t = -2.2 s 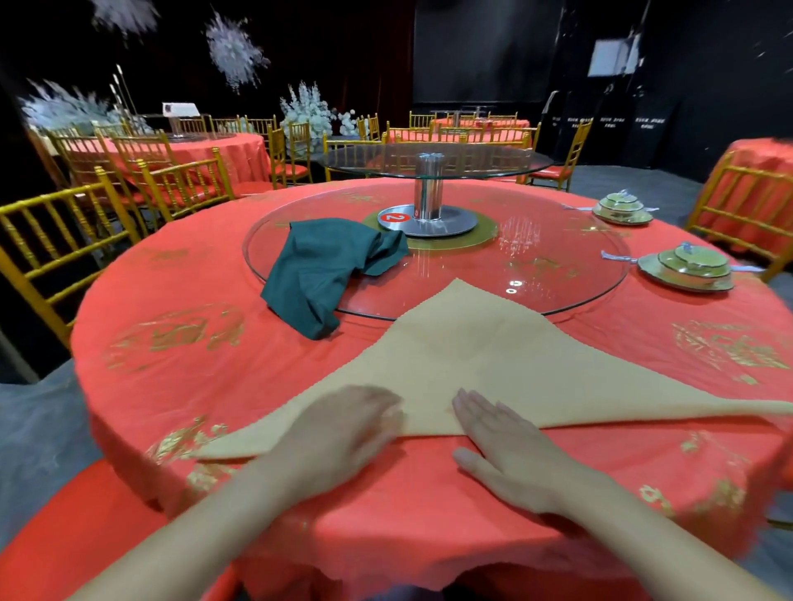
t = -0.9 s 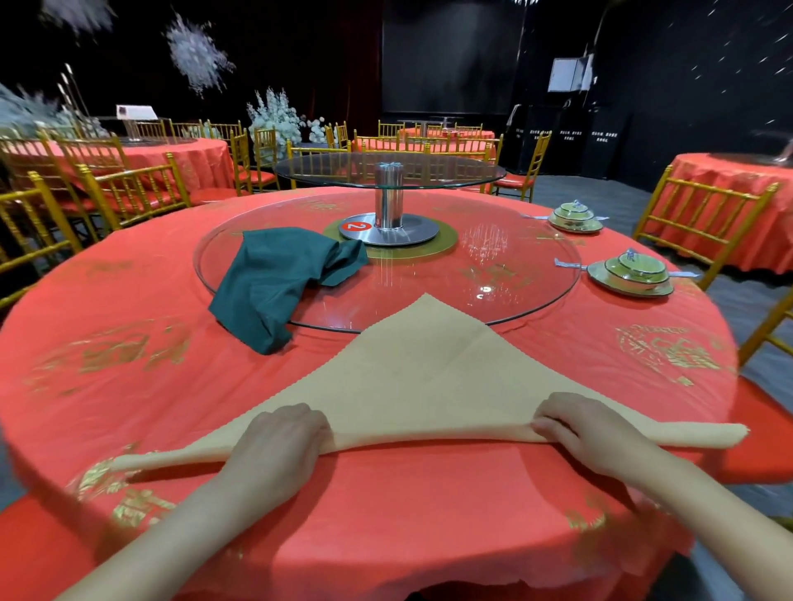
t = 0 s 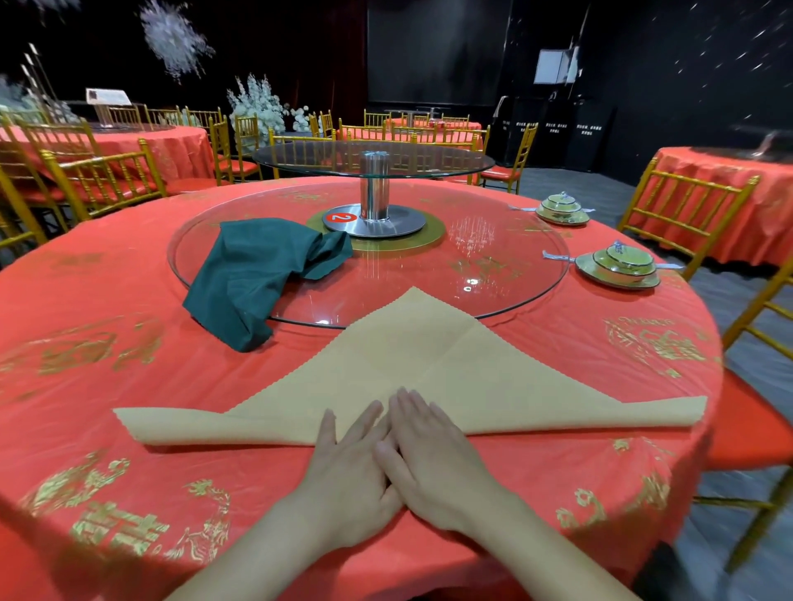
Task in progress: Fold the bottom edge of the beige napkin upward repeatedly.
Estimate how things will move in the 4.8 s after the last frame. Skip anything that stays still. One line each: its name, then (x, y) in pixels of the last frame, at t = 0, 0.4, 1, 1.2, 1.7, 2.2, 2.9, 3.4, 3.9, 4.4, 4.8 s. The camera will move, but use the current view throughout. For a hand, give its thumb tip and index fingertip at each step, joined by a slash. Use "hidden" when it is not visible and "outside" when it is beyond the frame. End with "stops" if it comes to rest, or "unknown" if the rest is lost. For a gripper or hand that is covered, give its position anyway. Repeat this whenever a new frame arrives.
left hand: (415, 475)/(419, 402) (405, 475)/(394, 405) (320, 459)/(328, 396) (280, 435)/(285, 393) (255, 429)/(268, 390) (362, 465)/(385, 411) (418, 467)/(416, 406) (350, 441)/(342, 445) (328, 414)/(333, 405) (445, 468)/(419, 401) (420, 458)/(407, 399)
right hand: (390, 444)/(396, 383) (464, 470)/(460, 393) (544, 458)/(557, 398) (569, 464)/(576, 402) (619, 469)/(589, 412) (628, 464)/(595, 410) (493, 464)/(469, 387) (506, 431)/(489, 425) (516, 413)/(511, 403) (497, 419)/(488, 414) (428, 454)/(430, 388)

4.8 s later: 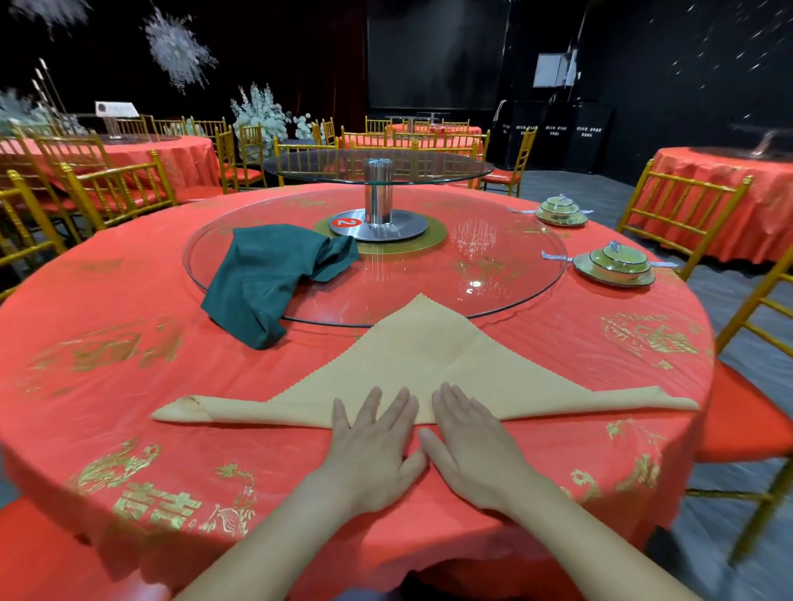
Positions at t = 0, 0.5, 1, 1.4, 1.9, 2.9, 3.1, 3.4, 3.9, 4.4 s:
left hand: (427, 443)/(414, 391) (338, 428)/(344, 392) (279, 408)/(288, 377) (267, 406)/(265, 376) (270, 408)/(263, 377) (430, 429)/(421, 389) (405, 416)/(408, 398) (390, 404)/(388, 405) (427, 407)/(431, 375) (456, 426)/(445, 372)
right hand: (434, 436)/(435, 380) (490, 428)/(479, 390) (554, 407)/(549, 382) (575, 404)/(576, 380) (575, 405)/(584, 378) (435, 419)/(429, 382) (450, 411)/(445, 386) (478, 402)/(479, 402) (473, 386)/(473, 382) (514, 403)/(521, 367)

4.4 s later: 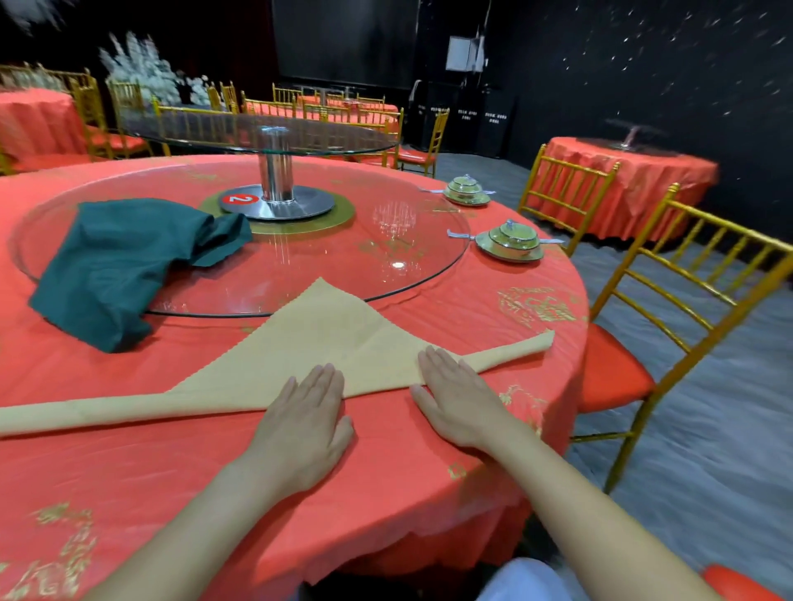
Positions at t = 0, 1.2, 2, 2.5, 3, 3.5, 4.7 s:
beige napkin: (327, 352) (327, 349) (309, 357) (309, 358) (313, 354) (315, 354) (307, 368)
left hand: (347, 419)/(342, 360) (355, 421)/(368, 367) (279, 430)/(257, 373) (190, 434)/(173, 379) (165, 418)/(136, 373) (277, 400)/(267, 399) (308, 440)/(315, 374)
right hand: (413, 385)/(421, 347) (483, 360)/(499, 323) (348, 418)/(334, 360) (351, 414)/(337, 359) (352, 417)/(339, 358) (354, 388)/(359, 380) (305, 417)/(322, 369)

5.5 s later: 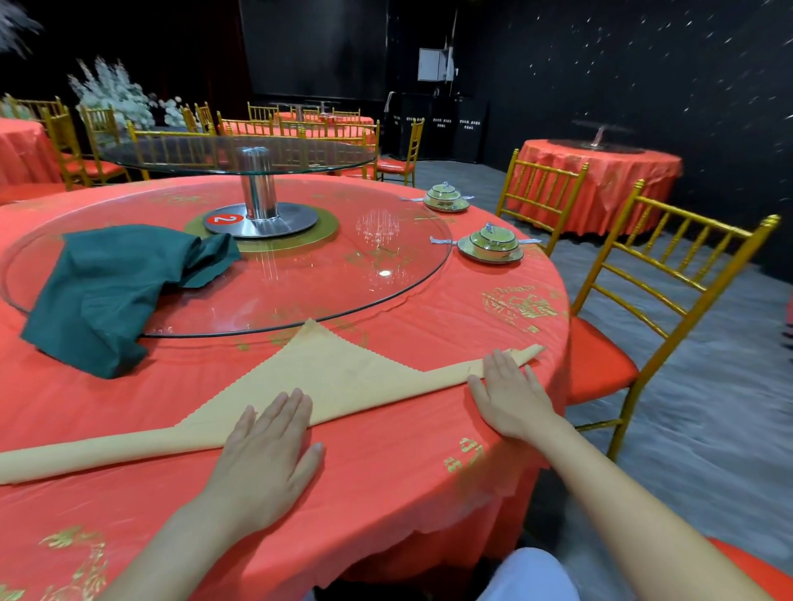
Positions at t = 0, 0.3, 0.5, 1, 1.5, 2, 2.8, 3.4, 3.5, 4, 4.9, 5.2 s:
beige napkin: (320, 382) (316, 381) (309, 383) (301, 386) (298, 388) (303, 386) (306, 385) (305, 374) (304, 374) (319, 383) (302, 374) (298, 377)
left hand: (316, 447)/(312, 383) (314, 444)/(310, 383) (314, 446)/(307, 384) (292, 444)/(279, 392) (159, 468)/(157, 406) (83, 456)/(68, 417) (254, 416)/(253, 422) (316, 429)/(315, 378) (314, 437)/(316, 377) (314, 440)/(312, 382) (313, 440)/(316, 378) (303, 442)/(299, 381)
right hand: (474, 375)/(491, 351) (474, 362)/(501, 341) (385, 385)/(410, 348) (296, 442)/(306, 385) (312, 438)/(308, 383) (314, 441)/(308, 383) (353, 395)/(362, 395) (320, 404)/(318, 379) (311, 423)/(311, 376) (410, 385)/(420, 354) (309, 429)/(303, 375) (308, 434)/(305, 376)

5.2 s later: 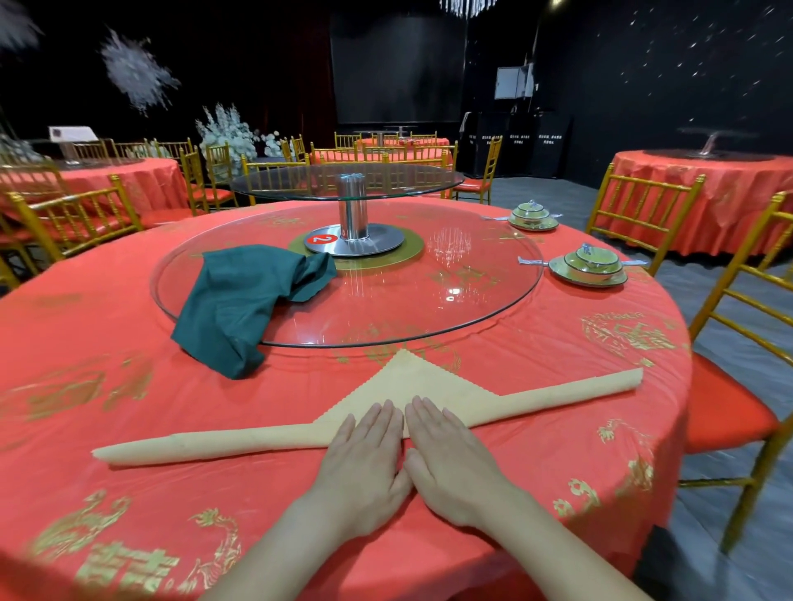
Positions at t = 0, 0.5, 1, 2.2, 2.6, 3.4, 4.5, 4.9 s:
left hand: (408, 460)/(399, 398) (285, 458)/(277, 404) (292, 440)/(282, 390) (375, 431)/(390, 417) (404, 454)/(403, 394) (408, 456)/(401, 397) (408, 456)/(407, 397) (399, 458)/(392, 395)
right hand: (415, 453)/(405, 393) (422, 453)/(404, 392) (422, 455)/(403, 391) (448, 403)/(442, 395) (404, 435)/(400, 387) (526, 402)/(531, 373) (453, 425)/(443, 372) (421, 447)/(406, 390)

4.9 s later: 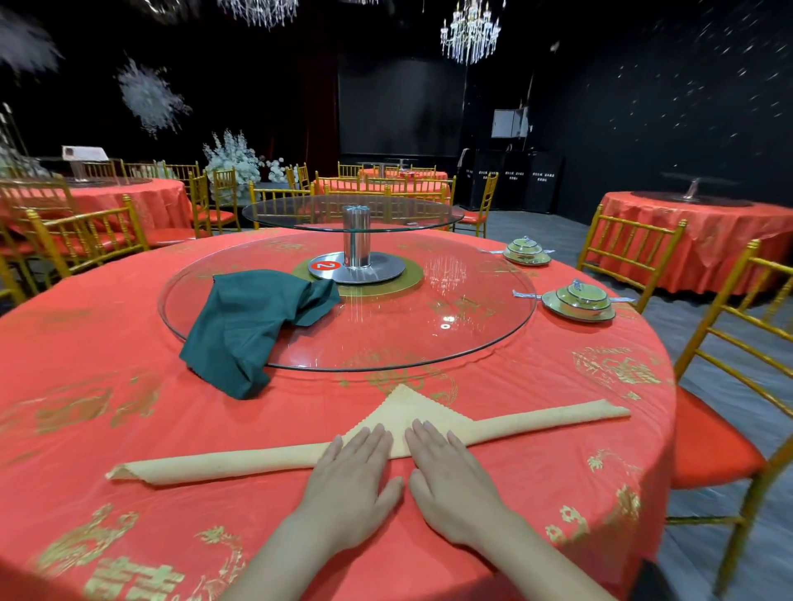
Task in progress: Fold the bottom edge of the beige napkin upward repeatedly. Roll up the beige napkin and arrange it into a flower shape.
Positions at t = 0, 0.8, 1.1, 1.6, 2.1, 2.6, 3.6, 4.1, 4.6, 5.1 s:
beige napkin: (401, 424) (395, 429) (392, 431) (394, 429) (398, 428) (495, 399) (518, 391) (517, 403) (514, 399) (518, 394)
left hand: (398, 481)/(391, 420) (282, 473)/(260, 428) (270, 470)/(256, 428) (250, 462)/(238, 426) (348, 490)/(339, 473) (444, 467)/(448, 451) (421, 436)/(445, 444) (451, 512)/(462, 482) (444, 499)/(450, 500) (453, 490)/(434, 501)
right hand: (419, 471)/(405, 416) (424, 473)/(403, 416) (427, 472)/(402, 413) (426, 474)/(402, 413) (438, 455)/(433, 450) (553, 427)/(553, 423) (475, 442)/(473, 452) (494, 463)/(493, 466) (440, 528)/(456, 515) (451, 499)/(464, 496)

